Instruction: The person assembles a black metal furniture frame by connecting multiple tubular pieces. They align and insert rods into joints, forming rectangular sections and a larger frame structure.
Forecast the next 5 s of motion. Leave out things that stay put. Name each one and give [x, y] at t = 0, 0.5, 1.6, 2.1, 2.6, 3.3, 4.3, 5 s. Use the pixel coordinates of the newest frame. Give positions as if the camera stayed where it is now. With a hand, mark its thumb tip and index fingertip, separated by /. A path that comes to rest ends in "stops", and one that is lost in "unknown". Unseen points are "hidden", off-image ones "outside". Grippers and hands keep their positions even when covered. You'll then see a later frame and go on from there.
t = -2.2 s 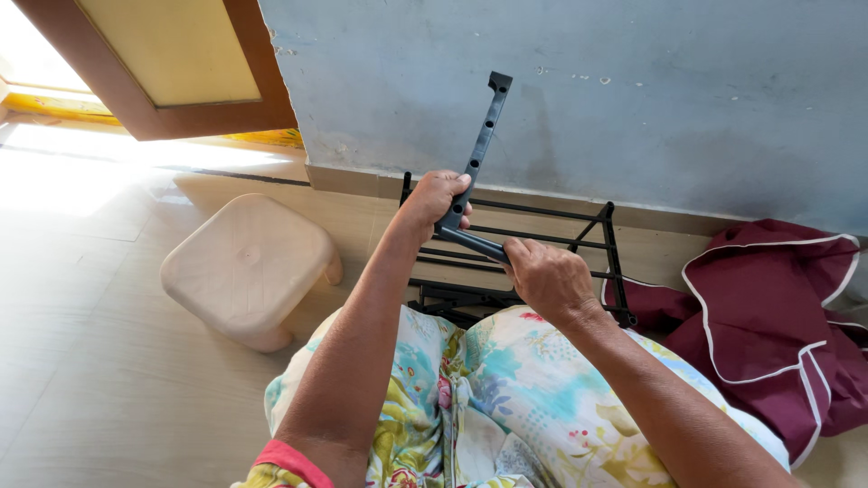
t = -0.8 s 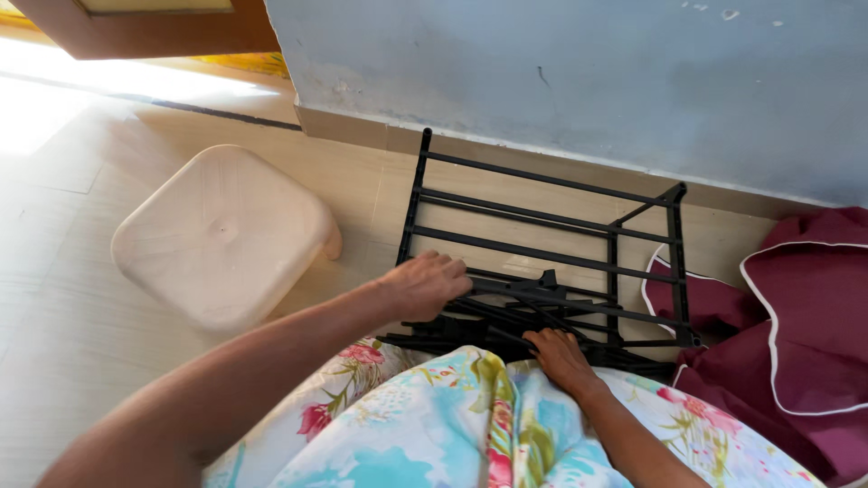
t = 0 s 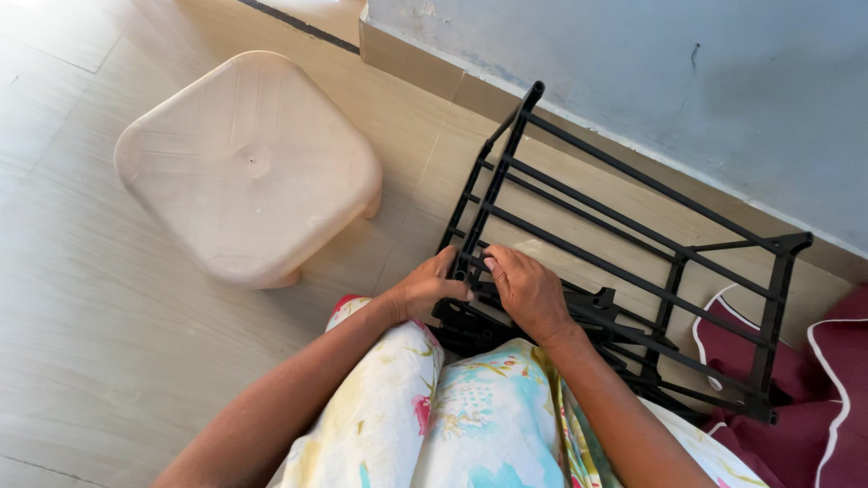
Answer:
left hand: [469, 288]/[462, 272] [474, 237]/[473, 260] [469, 247]/[470, 263] [482, 248]/[470, 263] [484, 247]/[480, 258] [487, 239]/[478, 256] [481, 232]/[473, 243] [481, 221]/[475, 245]
right hand: [484, 263]/[488, 252] [481, 269]/[496, 266] [478, 277]/[483, 272] [482, 281]/[491, 270] [475, 272]/[478, 290] [476, 279]/[490, 277] [468, 269]/[479, 271] [469, 259]/[478, 277]

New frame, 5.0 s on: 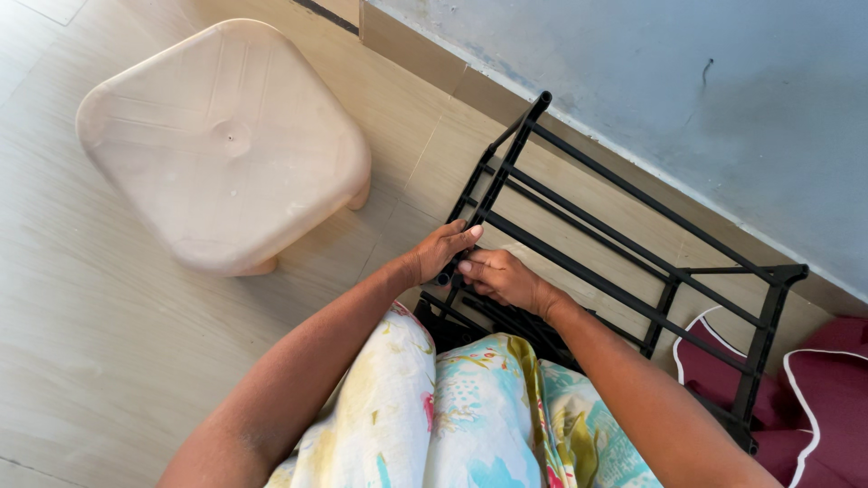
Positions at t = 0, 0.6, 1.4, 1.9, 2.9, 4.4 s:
black rack frame: [617, 275] [601, 269] [606, 269] [608, 271] [607, 273] [582, 267]
long black rod: [614, 290] [614, 290] [604, 287] [607, 286] [609, 289] [582, 286]
long black rod: [597, 339] [569, 337] stops
left hand: [479, 226]/[468, 249] [475, 179]/[473, 196] [483, 179]/[479, 193] [483, 182]/[479, 200] [486, 182]/[481, 204] [486, 128]/[478, 146]
right hand: [462, 264]/[469, 283] [480, 247]/[482, 232] [490, 209]/[497, 235] [479, 215]/[482, 228] [480, 212]/[480, 232] [512, 183]/[514, 166]

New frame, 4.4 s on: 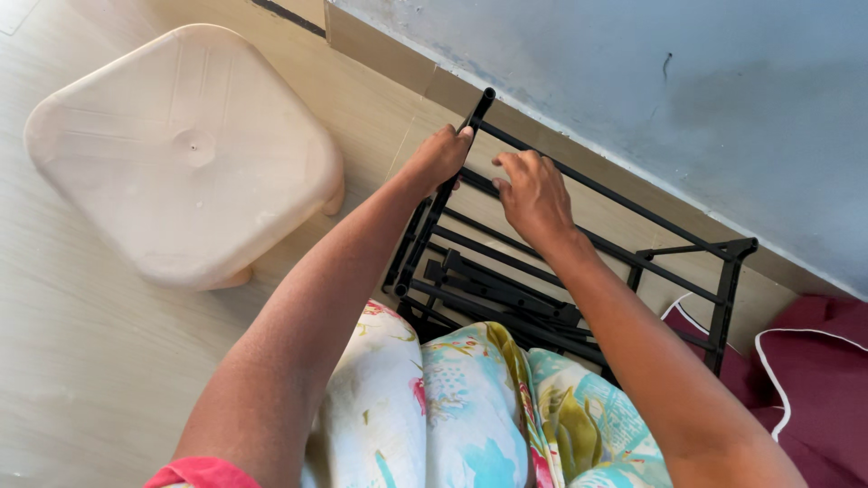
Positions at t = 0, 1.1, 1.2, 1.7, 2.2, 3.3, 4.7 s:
black rack frame: [567, 264] [571, 264] [570, 265] [565, 258] [558, 258] [539, 253] [523, 268]
long black rod: [601, 188] [601, 188] [601, 188] [601, 188] [583, 175] [631, 203] [623, 233]
long black rod: [591, 240] [592, 236] [593, 240] [587, 235] [571, 245] stops
left hand: [465, 129]/[458, 148] [465, 143]/[458, 164] [464, 143]/[458, 165] [456, 135]/[452, 155] [460, 110]/[454, 118] [606, 189]/[608, 176] [683, 230]/[646, 228]
right hand: [493, 184]/[493, 167] [466, 177]/[473, 196] [461, 181]/[468, 189] [458, 191]/[467, 213] [470, 131]/[480, 115] [697, 274]/[714, 252] [714, 302]/[721, 282]

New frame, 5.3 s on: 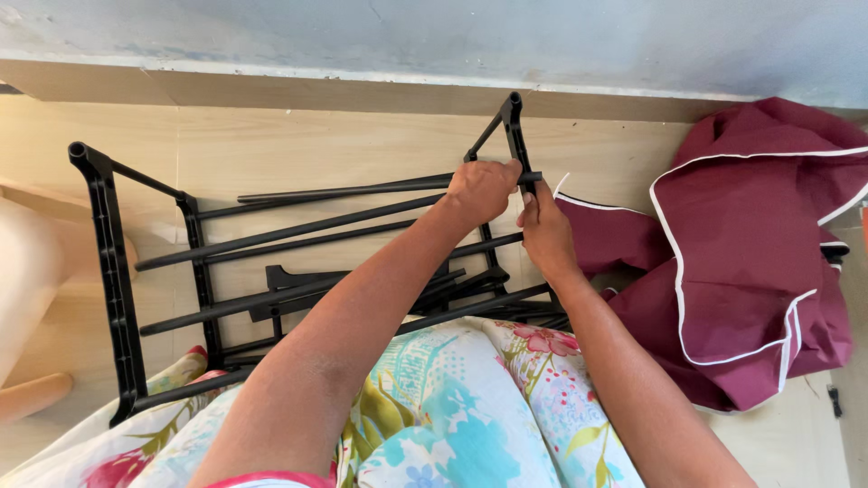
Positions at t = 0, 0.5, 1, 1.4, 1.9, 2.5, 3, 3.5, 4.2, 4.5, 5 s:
long black rod: [387, 187] [382, 250] [353, 218] [360, 239] [349, 219] [360, 233] [319, 201] [386, 240] [379, 214] [386, 241] [382, 227]
long black rod: [332, 222] [317, 229] [330, 231] [322, 229] [327, 228] [311, 245] [284, 275] [356, 277] [349, 279] [337, 279] [344, 283]
left hand: [505, 189]/[505, 180] [512, 183]/[500, 186] [483, 188]/[489, 174] [492, 192]/[490, 184] [493, 191]/[479, 193] [486, 198]/[471, 200] [452, 223]/[441, 212] [511, 240]/[504, 227] [513, 240]/[511, 229] [517, 239]/[502, 231] [506, 237]/[497, 232]
right hand: [527, 196]/[529, 175] [523, 194]/[528, 168] [522, 194]/[525, 175] [525, 196]/[526, 178] [529, 191]/[516, 200] [519, 192]/[516, 206] [529, 192]/[520, 203] [541, 245]/[531, 244] [538, 246]/[539, 252] [533, 249]/[537, 253] [532, 250]/[533, 253]

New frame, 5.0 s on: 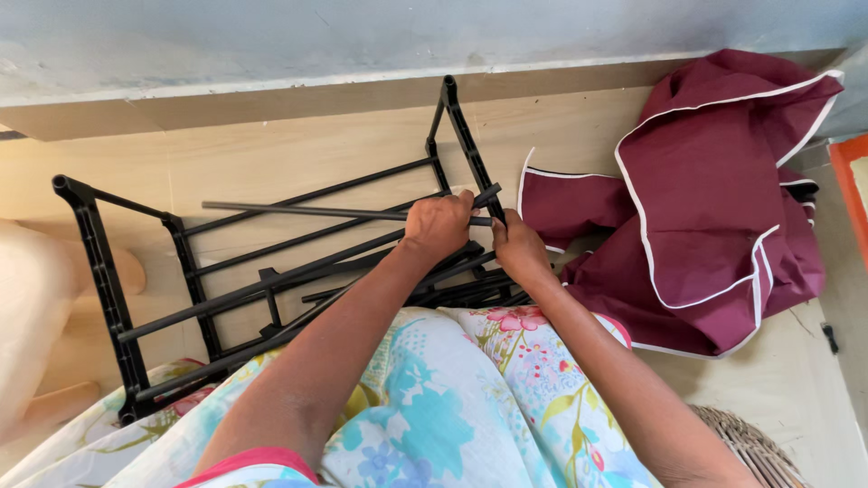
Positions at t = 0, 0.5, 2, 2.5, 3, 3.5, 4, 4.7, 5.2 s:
long black rod: [346, 213] [354, 225] [306, 210] [269, 249] [325, 174] [273, 220] stops
long black rod: [312, 267] [297, 258] [318, 267] [318, 267] [327, 268] [323, 286] [311, 275] [324, 294] hidden
long black rod: [324, 314] [324, 314] [324, 314] [324, 314] [324, 314] [324, 314] [324, 314] [324, 314] [313, 333]
left hand: [467, 213]/[459, 209] [478, 212]/[470, 207] [402, 216]/[410, 194] [483, 252]/[460, 257] [478, 217]/[464, 214] [484, 208]/[472, 217] [472, 220]/[466, 215] [461, 218]/[458, 236] [490, 272]/[482, 261]

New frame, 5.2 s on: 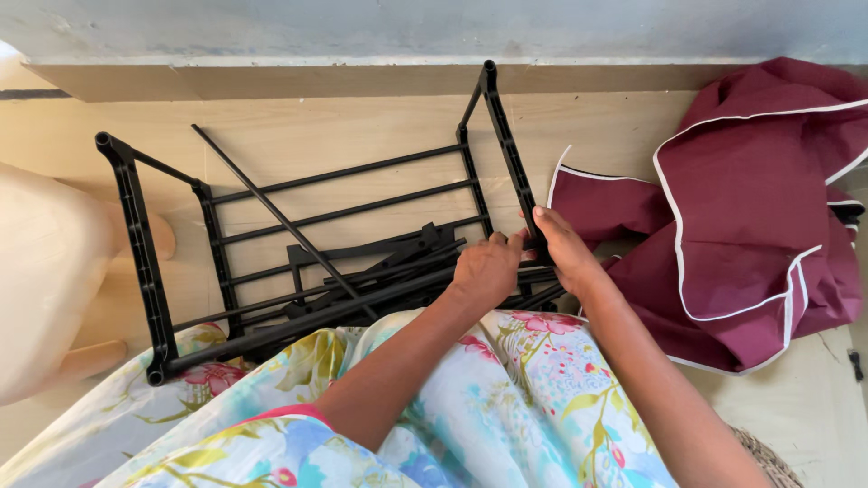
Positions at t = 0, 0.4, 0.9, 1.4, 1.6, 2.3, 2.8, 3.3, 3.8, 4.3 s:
black rack frame: [339, 228] [333, 222] [337, 224] [335, 227] [336, 226] [336, 226] [336, 226] [336, 226] [340, 211] [327, 197]
long black rod: [285, 224] [285, 224] [285, 224] [285, 224] [285, 224] [257, 180] [354, 388] hidden hidden hidden
long black rod: [346, 309] [353, 312] [361, 315] [334, 327] hidden hidden hidden hidden hidden hidden
left hand: [518, 258]/[511, 246] [519, 243]/[506, 263] [511, 254]/[503, 260] [466, 300]/[474, 272] [413, 398]/[425, 379] [362, 310]/[357, 319] [260, 335]/[283, 338] [91, 163]/[78, 172] [176, 317]/[211, 309] [101, 247]/[185, 254]
right hand: [538, 210]/[521, 216] [524, 216]/[520, 216] [524, 218]/[524, 220] [522, 216]/[536, 194] [442, 272]/[437, 260] [435, 270]/[438, 257] [514, 344]/[500, 328] [342, 294]/[346, 262] [343, 261]/[341, 253] [312, 268]/[308, 237]

